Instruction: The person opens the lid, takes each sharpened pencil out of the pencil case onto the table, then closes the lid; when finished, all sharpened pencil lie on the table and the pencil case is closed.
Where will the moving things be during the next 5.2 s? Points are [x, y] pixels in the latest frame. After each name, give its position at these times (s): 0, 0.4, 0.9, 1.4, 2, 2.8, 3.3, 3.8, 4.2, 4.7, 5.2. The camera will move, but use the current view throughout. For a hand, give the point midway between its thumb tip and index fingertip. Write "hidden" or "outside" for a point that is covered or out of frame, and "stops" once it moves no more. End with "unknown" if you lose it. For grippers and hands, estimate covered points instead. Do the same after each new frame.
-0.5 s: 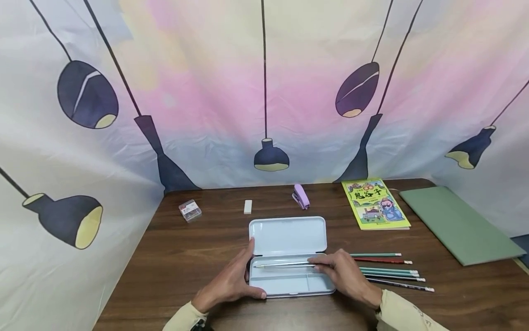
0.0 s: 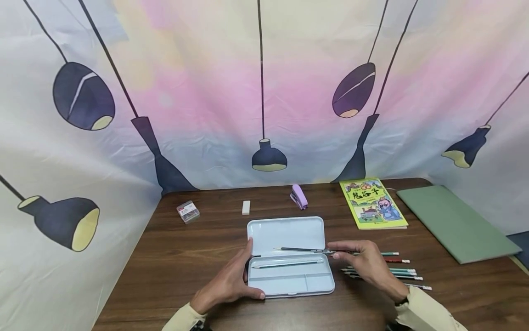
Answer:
black pencil: [308, 250] [331, 248] [381, 265] [387, 285] [386, 284] [391, 287] stops
green striped pencil: [287, 265] [287, 265] [287, 265] [287, 265] [287, 265] [287, 265] [290, 270] [293, 273] [292, 255] [307, 249] [344, 250]
right hand: [325, 251] [346, 251] [394, 266] [403, 288] [392, 279] [306, 263] [305, 272] [305, 275] [315, 258] [329, 250] [365, 251]

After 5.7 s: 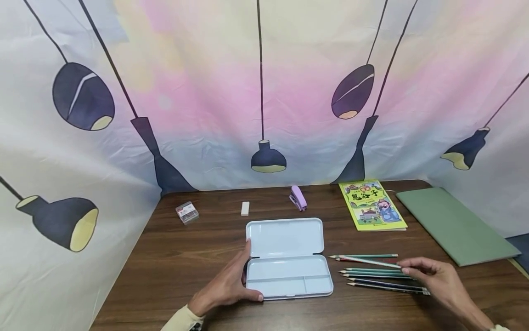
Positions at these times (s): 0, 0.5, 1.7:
light blue pencil case: [288, 258] [288, 258] [286, 272]
green striped pencil: [374, 263] [385, 291] [398, 295]
right hand: [394, 267] [407, 296] [306, 263]

